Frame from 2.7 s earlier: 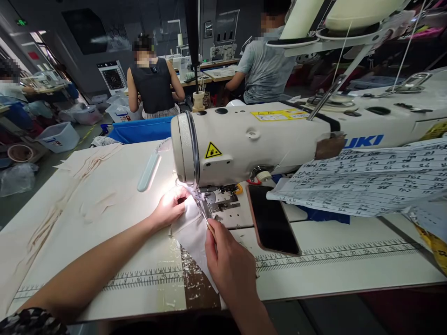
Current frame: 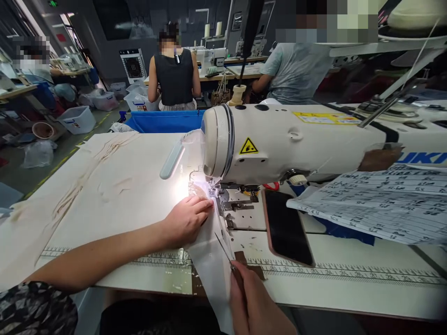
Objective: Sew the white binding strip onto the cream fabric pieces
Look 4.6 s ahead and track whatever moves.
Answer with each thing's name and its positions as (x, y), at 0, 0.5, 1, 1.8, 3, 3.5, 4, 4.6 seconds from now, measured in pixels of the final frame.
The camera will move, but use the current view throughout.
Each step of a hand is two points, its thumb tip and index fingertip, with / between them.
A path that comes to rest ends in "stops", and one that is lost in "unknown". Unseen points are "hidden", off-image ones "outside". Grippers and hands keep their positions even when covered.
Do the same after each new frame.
wooden-handled metal awl: (230, 260) (228, 254) (226, 248) (218, 234) (255, 249) (255, 248) (245, 245) (214, 238)
cream fabric piece: (212, 261) (213, 257) (215, 254) (210, 234) (202, 197) (198, 192) (197, 189) (196, 185)
left hand: (206, 218)/(215, 211) (206, 221)/(214, 207) (208, 229)/(215, 210) (208, 223)/(212, 209) (211, 227)/(213, 218) (211, 227)/(213, 219) (210, 219)/(208, 216) (207, 215)/(205, 216)
right hand: (234, 280)/(231, 262) (234, 271)/(229, 254) (235, 262)/(229, 247) (226, 244)/(220, 235) (245, 253)/(243, 246) (245, 254)/(244, 248) (237, 251)/(244, 236) (209, 234)/(207, 222)

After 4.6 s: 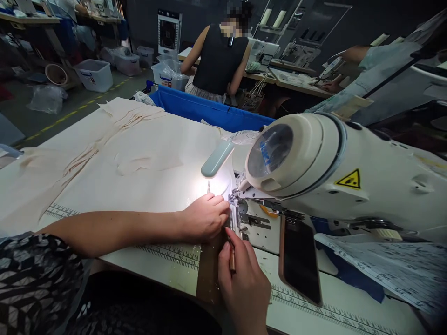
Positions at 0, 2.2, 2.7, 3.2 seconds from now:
wooden-handled metal awl: (232, 249) hidden hidden (219, 269)
cream fabric piece: (140, 164) (148, 161) (155, 172) (177, 202)
left hand: (225, 221)/(219, 220) (113, 168)/(126, 162) (165, 167)/(155, 174) (197, 203)/(198, 194)

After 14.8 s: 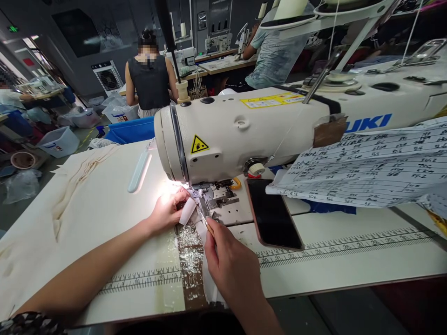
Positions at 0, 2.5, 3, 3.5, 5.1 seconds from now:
cream fabric piece: (187, 210) (208, 309) (210, 292) (207, 292) (200, 261)
left hand: (193, 206)/(192, 207) (182, 222)/(198, 209) (187, 219)/(198, 213) (187, 215)/(199, 216) (188, 213)/(193, 209)

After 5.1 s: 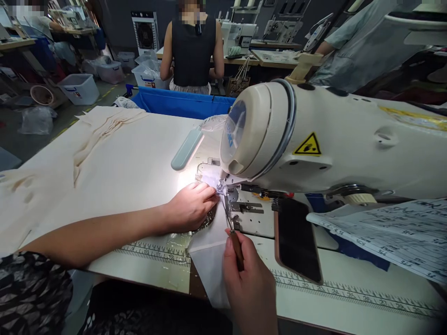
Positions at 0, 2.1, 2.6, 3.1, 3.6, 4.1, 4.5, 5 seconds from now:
wooden-handled metal awl: (233, 233) (231, 225) stops
cream fabric piece: (212, 256) hidden (208, 230) (207, 228) stops
right hand: (230, 241)/(227, 232) (237, 232)/(230, 218) (237, 231)/(230, 217) (240, 234)/(231, 219) stops

